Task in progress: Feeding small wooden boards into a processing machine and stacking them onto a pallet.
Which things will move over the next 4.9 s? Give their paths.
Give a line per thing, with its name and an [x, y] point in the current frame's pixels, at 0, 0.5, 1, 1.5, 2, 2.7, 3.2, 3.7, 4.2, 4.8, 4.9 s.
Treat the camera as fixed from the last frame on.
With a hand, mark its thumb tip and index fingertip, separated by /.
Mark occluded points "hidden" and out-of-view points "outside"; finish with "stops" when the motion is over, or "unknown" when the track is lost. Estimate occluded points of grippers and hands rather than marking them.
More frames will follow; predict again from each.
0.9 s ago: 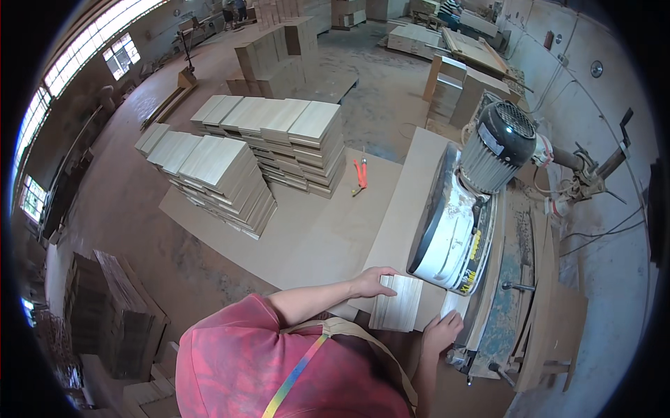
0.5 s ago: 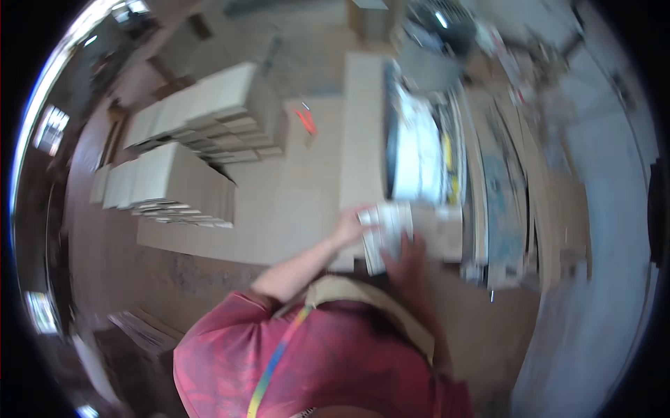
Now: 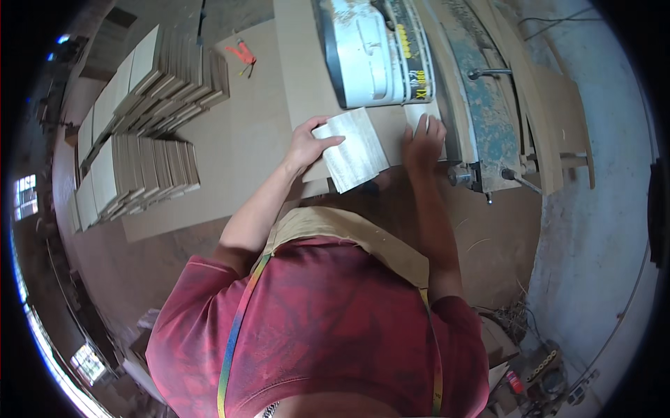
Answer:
stack of small wooden boards: [352, 149] [356, 152] [364, 145] [365, 149] [362, 149] [362, 151] [364, 143] [365, 149] stops
small pale wooden board: hidden [433, 141] [435, 109] hidden hidden hidden hidden hidden hidden hidden hidden
small pale wooden board: hidden hidden hidden hidden [410, 144] [434, 101] hidden hidden hidden hidden hidden
small pale wooden board: hidden hidden hidden hidden hidden [387, 136] [433, 110] hidden hidden hidden hidden
small pale wooden board: hidden hidden hidden hidden hidden hidden hidden [439, 134] [439, 104] hidden hidden
small pale wooden board: hidden hidden hidden hidden hidden hidden hidden hidden [384, 137] [435, 113] [435, 108]
left hand: [339, 141]/[334, 123] [347, 141]/[342, 122] [356, 134]/[349, 118] [350, 143]/[348, 125] [350, 136]/[345, 122] [354, 133]/[347, 123] [351, 130]/[345, 122] [350, 140]/[346, 127] [356, 137]/[351, 125] [351, 135]/[346, 130] [352, 136]/[347, 131]
right hand: [407, 131]/[422, 118] [416, 166]/[434, 146] [375, 153]/[390, 131] [424, 131]/[438, 117] [401, 172]/[419, 151] [383, 163]/[401, 143] [412, 117]/[424, 104] [424, 155]/[439, 141] [378, 162]/[393, 140] [399, 128]/[412, 111] [378, 151]/[391, 132]

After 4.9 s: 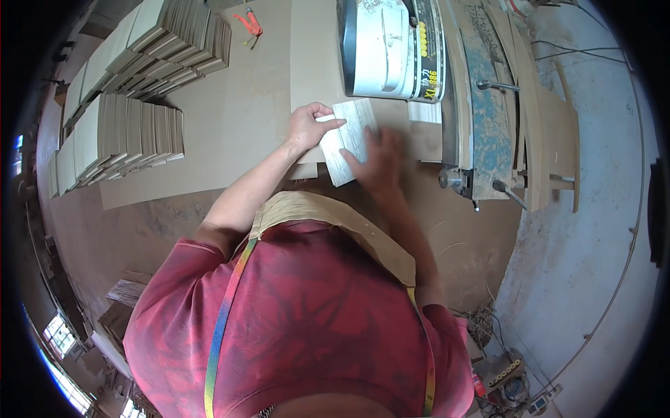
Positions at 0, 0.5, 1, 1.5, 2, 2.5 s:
stack of small wooden boards: [347, 141] [343, 147] [346, 147] [370, 143] [357, 157] [377, 153]
small pale wooden board: hidden [421, 121] [421, 105] hidden hidden hidden
small pale wooden board: hidden hidden [392, 147] [431, 121] hidden hidden
small pale wooden board: hidden hidden hidden hidden [431, 146] [443, 125]
left hand: [334, 126]/[330, 121] [331, 129]/[330, 125] [336, 125]/[337, 116] [359, 129]/[352, 128] [344, 134]/[343, 132] [363, 138]/[364, 133]
right hand: [358, 146]/[375, 128] [408, 135]/[420, 123] [378, 164]/[395, 147] [388, 139]/[404, 122] [413, 164]/[429, 149] [373, 174]/[393, 147]

